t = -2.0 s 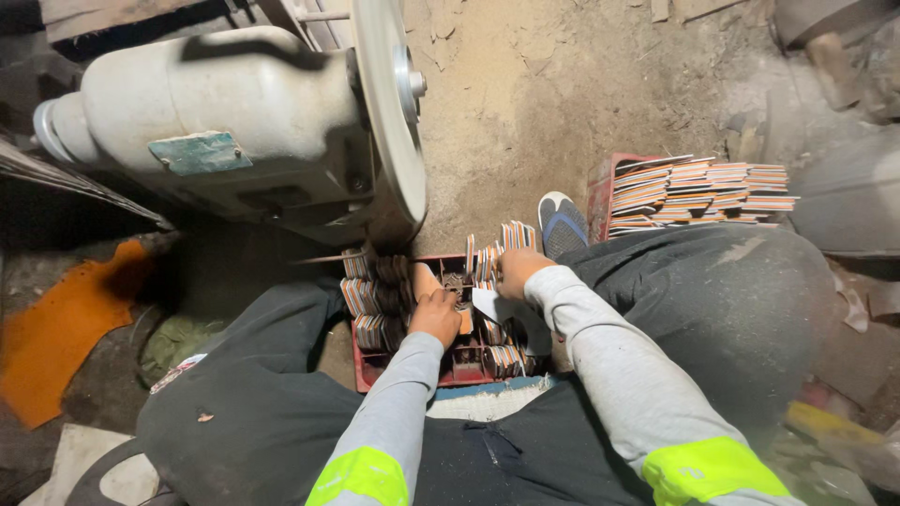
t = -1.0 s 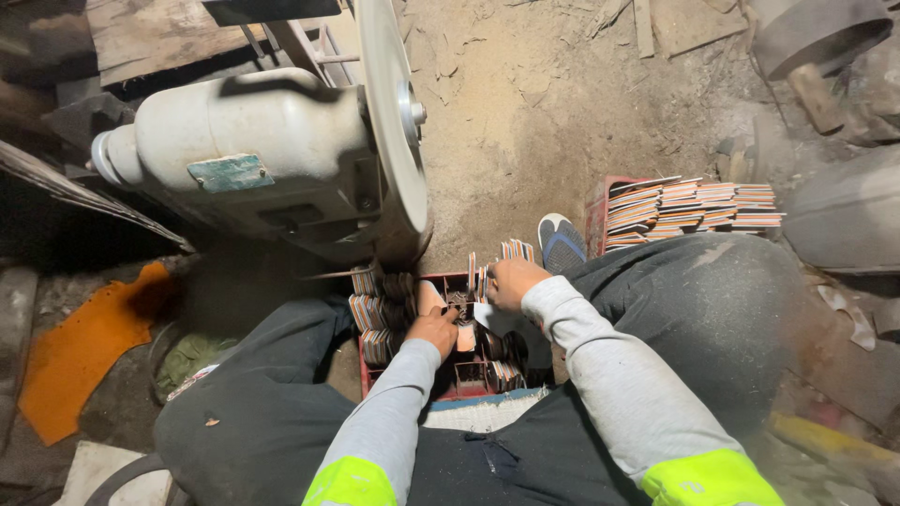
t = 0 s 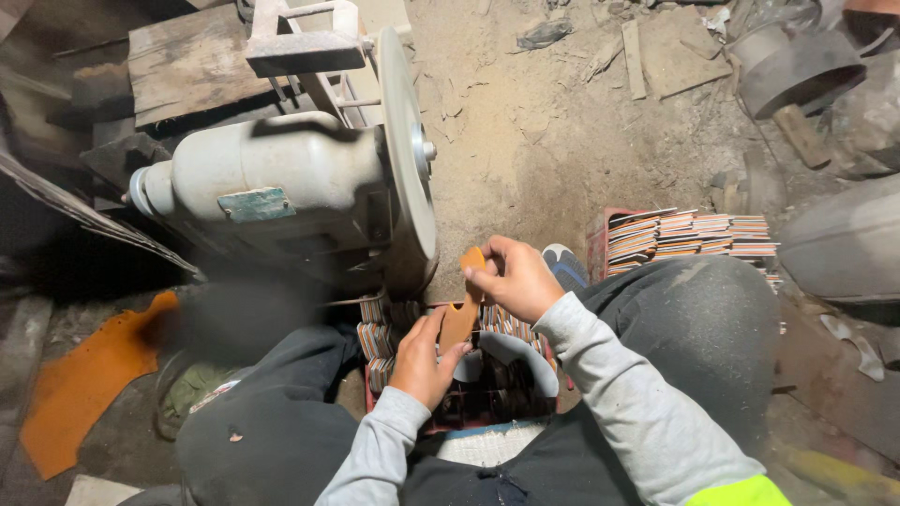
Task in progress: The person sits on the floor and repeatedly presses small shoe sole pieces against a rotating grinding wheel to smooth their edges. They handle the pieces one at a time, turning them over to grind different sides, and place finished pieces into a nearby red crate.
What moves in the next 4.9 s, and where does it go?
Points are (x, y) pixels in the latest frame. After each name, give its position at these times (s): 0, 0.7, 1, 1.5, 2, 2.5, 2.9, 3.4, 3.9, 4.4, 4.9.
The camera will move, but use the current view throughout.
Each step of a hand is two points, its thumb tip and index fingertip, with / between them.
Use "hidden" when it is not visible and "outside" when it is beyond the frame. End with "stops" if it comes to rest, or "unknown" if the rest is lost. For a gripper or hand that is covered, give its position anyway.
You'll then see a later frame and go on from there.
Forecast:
orange curved sole piece: (463, 302) (435, 240) (455, 280) (434, 237) (454, 274) (433, 234) (453, 290) (435, 230) (456, 287) (476, 288) (439, 240)
left hand: (466, 343)/(444, 303) (449, 290)/(449, 274) (455, 330)/(433, 293) (449, 282)/(451, 278) (462, 325)/(445, 294) (443, 277)/(451, 276) (461, 339)/(441, 306) (446, 271)/(450, 264) (459, 339)/(441, 305) (485, 348)/(460, 302) (456, 295)/(453, 270)
right hand: (470, 270)/(477, 269) (456, 242)/(435, 214) (478, 275)/(457, 262) (453, 239)/(435, 212) (479, 269)/(457, 252) (454, 249)/(435, 213) (480, 292)/(452, 277) (454, 240)/(433, 200) (488, 292)/(456, 269) (497, 301)/(487, 259) (454, 245)/(437, 222)

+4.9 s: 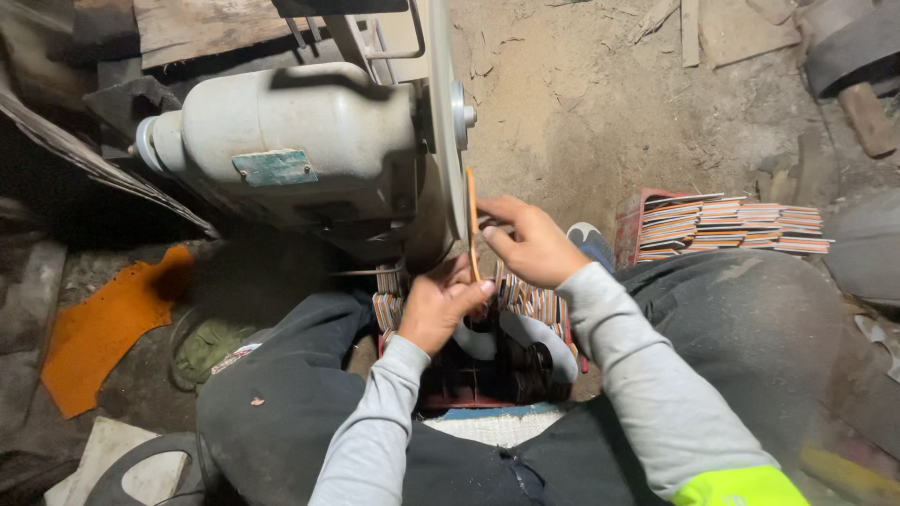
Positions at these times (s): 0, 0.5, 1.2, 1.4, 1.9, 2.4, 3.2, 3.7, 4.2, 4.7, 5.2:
orange curved sole piece: (472, 225) (466, 223) (464, 219) (465, 228) (480, 267) (469, 263) (501, 275) (465, 215) (483, 285) (467, 216) (473, 260)
left hand: (489, 287)/(485, 257) (473, 277)/(483, 263) (472, 273)/(476, 255) (473, 282)/(480, 270) (496, 327)/(480, 285) (484, 327)/(490, 301) (485, 313)/(486, 285) (478, 276)/(480, 253) (482, 337)/(474, 302) (474, 265)/(481, 250) (490, 326)/(491, 297)
right hand: (490, 232)/(472, 204) (489, 241)/(468, 202) (488, 225)/(462, 198) (490, 239)/(464, 209) (506, 261)/(489, 249) (490, 274)/(471, 256) (504, 246)/(507, 251) (495, 227)/(470, 194) (514, 287)/(488, 277) (485, 232)/(463, 189) (497, 279)/(474, 241)

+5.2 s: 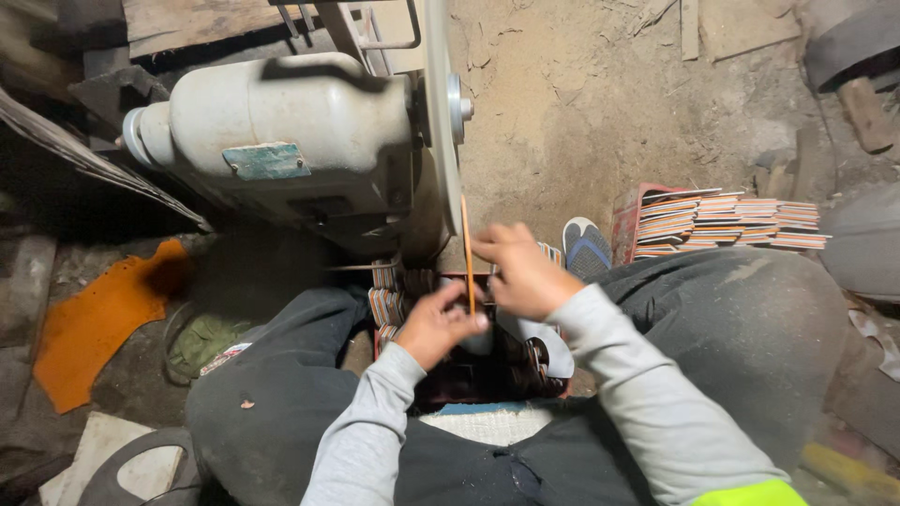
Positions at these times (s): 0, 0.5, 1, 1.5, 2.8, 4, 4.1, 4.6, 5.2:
orange curved sole piece: (468, 256) (463, 210) (464, 221) (469, 221) (465, 217) (482, 265) (483, 258) (464, 206) (495, 299)
left hand: (486, 323)/(486, 294) (473, 267)/(474, 247) (476, 285)/(482, 276) (480, 287)/(480, 260) (479, 277)/(475, 250) (481, 332)/(475, 297) (481, 327)/(470, 292) (478, 254)/(479, 249) (544, 355)/(517, 333)
right hand: (493, 275)/(470, 237) (485, 227)/(464, 186) (477, 251)/(462, 208) (491, 241)/(474, 204) (486, 233)/(467, 183) (508, 302)/(480, 262) (507, 294)/(483, 252) (483, 226)/(459, 172) (522, 316)/(496, 271)

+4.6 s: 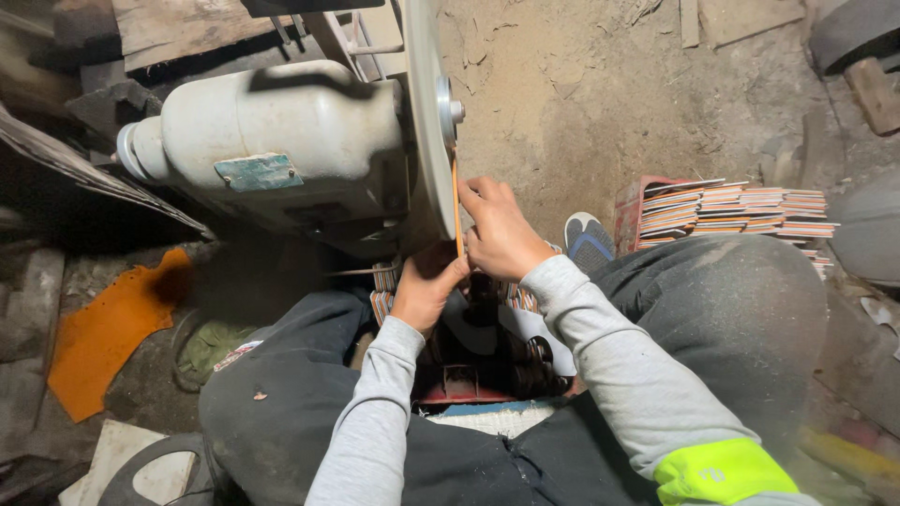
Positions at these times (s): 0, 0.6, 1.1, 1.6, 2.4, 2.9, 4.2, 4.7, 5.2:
orange curved sole piece: (457, 211) (522, 341) (502, 294) (470, 221) (456, 241) (465, 295) (478, 305) (473, 281) (424, 243)
left hand: (472, 259)/(474, 254) (542, 358)/(515, 337) (496, 306)/(474, 264) (477, 262)/(472, 245) (475, 274)/(481, 260) (484, 318)/(464, 282) (474, 318)/(459, 264) (477, 310)/(453, 261) (477, 283)/(480, 264)
right hand: (477, 230)/(451, 177) (519, 320)/(492, 275) (506, 230)/(493, 223) (495, 228)/(459, 192) (486, 234)/(458, 202) (516, 271)/(489, 257) (506, 250)/(491, 254) (523, 207)/(504, 229) (474, 222)/(460, 207)

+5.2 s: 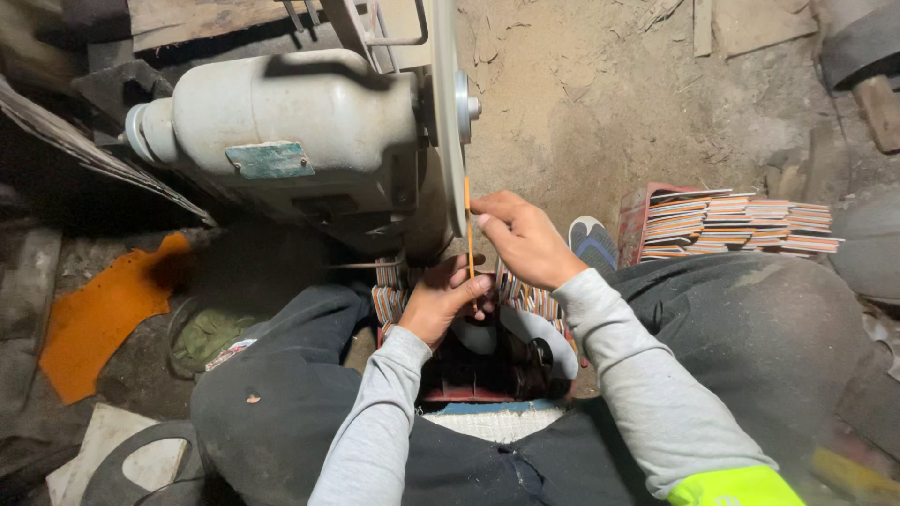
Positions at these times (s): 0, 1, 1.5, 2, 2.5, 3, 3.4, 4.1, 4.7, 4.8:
orange curved sole piece: (470, 239) (534, 338) (555, 340) stops
white curved sole piece: hidden (457, 303) (460, 306) (465, 306) (521, 350) (526, 334) (478, 227) (504, 281) (473, 226) (473, 233)
left hand: (486, 283)/(489, 264) (483, 338)/(466, 312) (470, 335)/(472, 331) (483, 345)/(478, 340) (510, 336)/(501, 336) (497, 372)/(517, 372) (493, 282)/(496, 264) (492, 330)/(475, 285) (487, 290)/(489, 267) (490, 298)/(489, 271)
right hand: (487, 220)/(472, 205) (564, 328)/(562, 318) (560, 338)/(567, 323) (540, 321)/(553, 310) (548, 330)/(543, 328) (564, 287)/(566, 278) (504, 236)/(488, 197) (536, 259)/(515, 248) (496, 235)/(475, 201) (498, 247)/(478, 211)

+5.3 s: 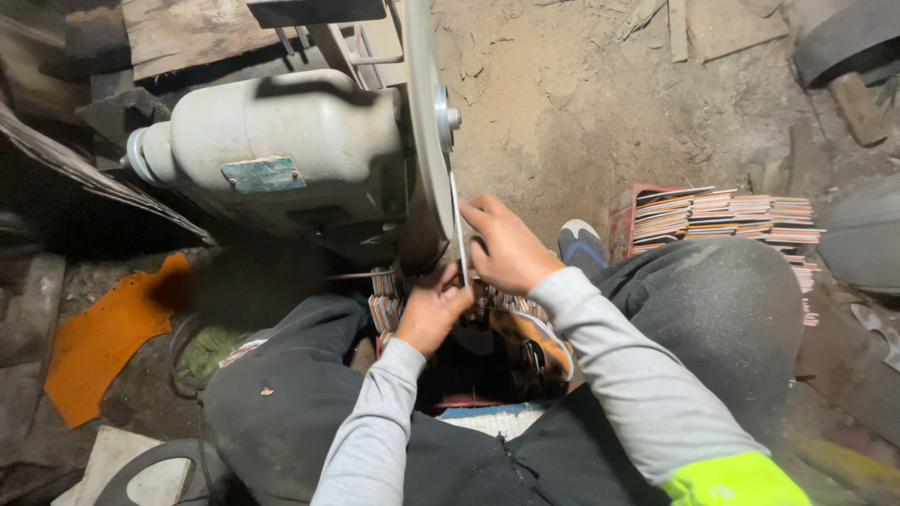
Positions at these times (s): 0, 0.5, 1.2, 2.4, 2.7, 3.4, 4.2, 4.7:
white curved sole piece: (458, 231) (454, 225) (455, 215) (482, 266) (456, 226) (472, 273) (462, 268) (454, 226)
left hand: (480, 288)/(482, 270) (465, 274)/(470, 273) (468, 262)/(469, 255) (509, 328)/(467, 264) (478, 271)/(470, 242) (497, 330)/(457, 273) (498, 332)/(473, 278) (477, 276)/(473, 243)
right hand: (479, 242)/(458, 202) (472, 233)/(453, 193) (474, 231)/(457, 179) (497, 236)/(500, 218) (487, 218)/(458, 190) (513, 260)/(489, 258) (502, 265)/(464, 245) (476, 225)/(456, 204)

